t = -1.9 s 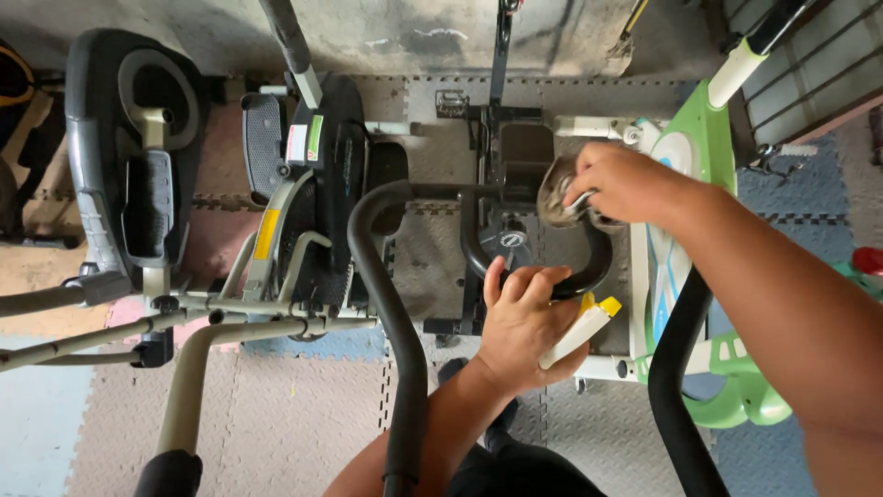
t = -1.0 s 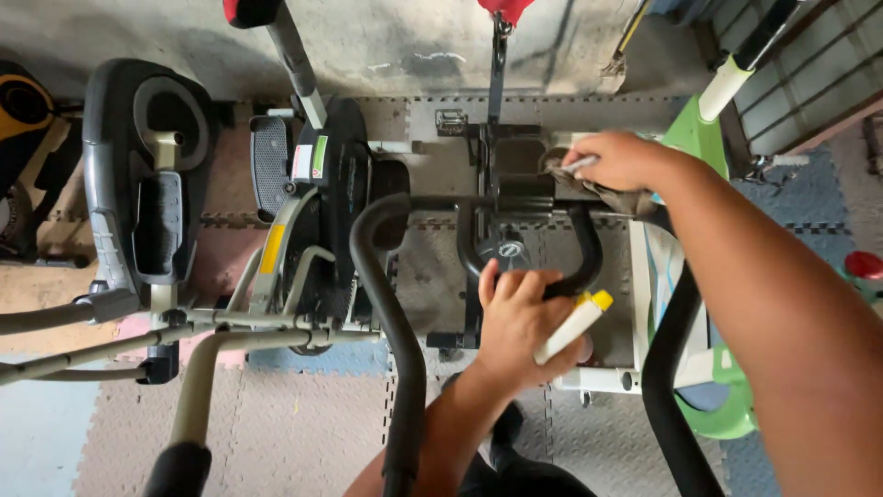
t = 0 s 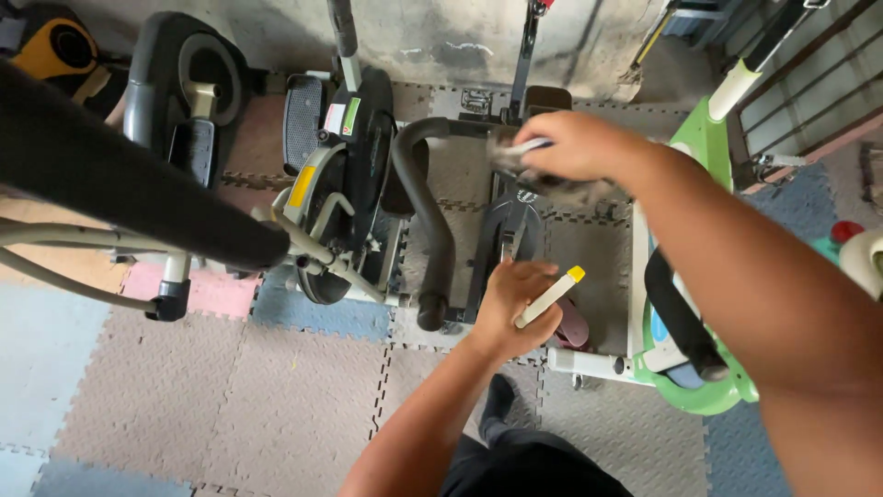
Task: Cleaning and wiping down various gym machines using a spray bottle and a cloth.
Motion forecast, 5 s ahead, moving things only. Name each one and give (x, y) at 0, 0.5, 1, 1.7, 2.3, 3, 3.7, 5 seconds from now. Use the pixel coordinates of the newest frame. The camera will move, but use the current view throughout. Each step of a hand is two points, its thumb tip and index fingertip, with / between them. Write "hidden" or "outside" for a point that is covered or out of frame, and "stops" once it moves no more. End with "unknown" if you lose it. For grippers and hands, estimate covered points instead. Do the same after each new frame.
yellow-green spray bottle with white trigger head: (545, 301) (508, 324) (487, 362) (505, 414) (533, 381) (501, 317) (496, 309) (484, 314)
gray-brown cleaning cloth: (538, 168) (594, 179) (567, 177) (593, 187) (568, 366) (545, 244) (513, 196) (517, 222)
left hand: (552, 306)/(555, 298) (513, 331)/(524, 322) (495, 355)/(493, 344) (519, 397)/(524, 374) (543, 355)/(531, 337) (510, 307)/(504, 273) (507, 300)/(508, 272) (493, 303)/(495, 283)
right hand: (530, 166)/(523, 154) (604, 205)/(591, 170) (573, 210)/(558, 193) (588, 216)/(596, 190) (553, 352)/(549, 334) (544, 253)/(544, 242) (527, 204)/(518, 201) (521, 237)/(520, 222)

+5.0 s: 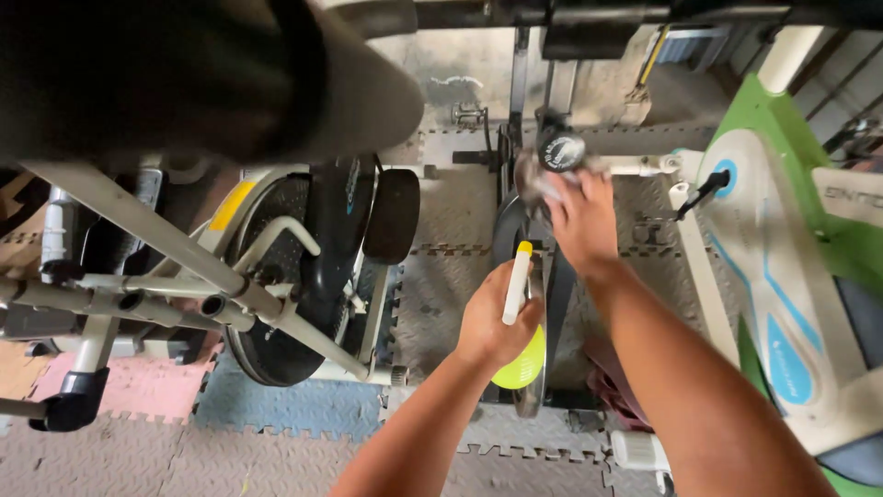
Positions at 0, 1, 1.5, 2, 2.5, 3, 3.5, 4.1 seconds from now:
yellow-green spray bottle with white trigger head: (517, 320) (532, 329) (514, 317) (483, 313) (492, 313) (507, 323) (514, 341) (502, 334)
gray-brown cleaning cloth: (544, 179) (538, 181) (532, 163) (532, 156) (519, 165) (573, 265) (562, 259) (551, 162)
left hand: (530, 298)/(527, 265) (546, 311)/(541, 283) (525, 303)/(522, 269) (492, 300)/(489, 270) (501, 300)/(498, 269) (518, 312)/(519, 279) (524, 332)/(525, 300) (513, 325)/(511, 293)
right hand: (553, 203)/(549, 178) (551, 189)/(541, 174) (541, 180)/(537, 160) (550, 170)/(541, 149) (535, 174)/(521, 174) (574, 273)/(566, 259) (565, 269)/(560, 254) (559, 180)/(549, 168)

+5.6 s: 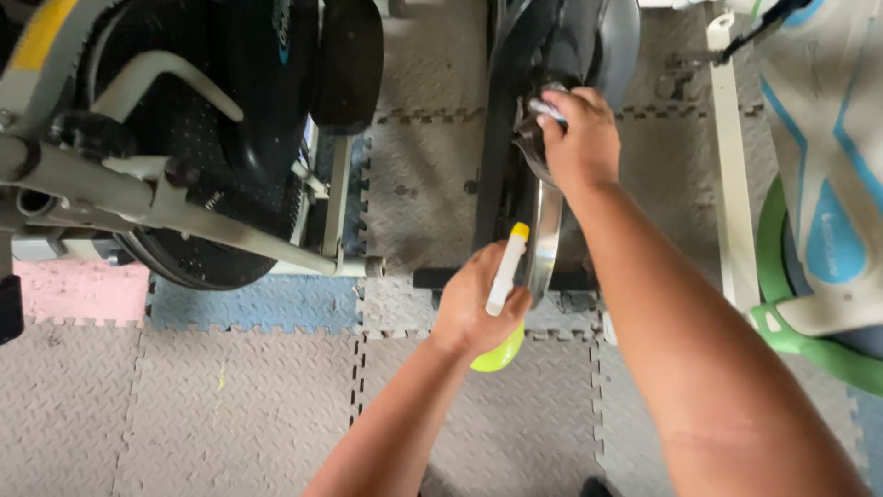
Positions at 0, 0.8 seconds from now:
yellow-green spray bottle with white trigger head: (501, 301) (477, 357)
gray-brown cleaning cloth: (544, 127) (511, 293)
left hand: (518, 292)/(520, 252) (489, 345)/(483, 303)
right hand: (543, 119)/(549, 97) (495, 304)/(500, 291)

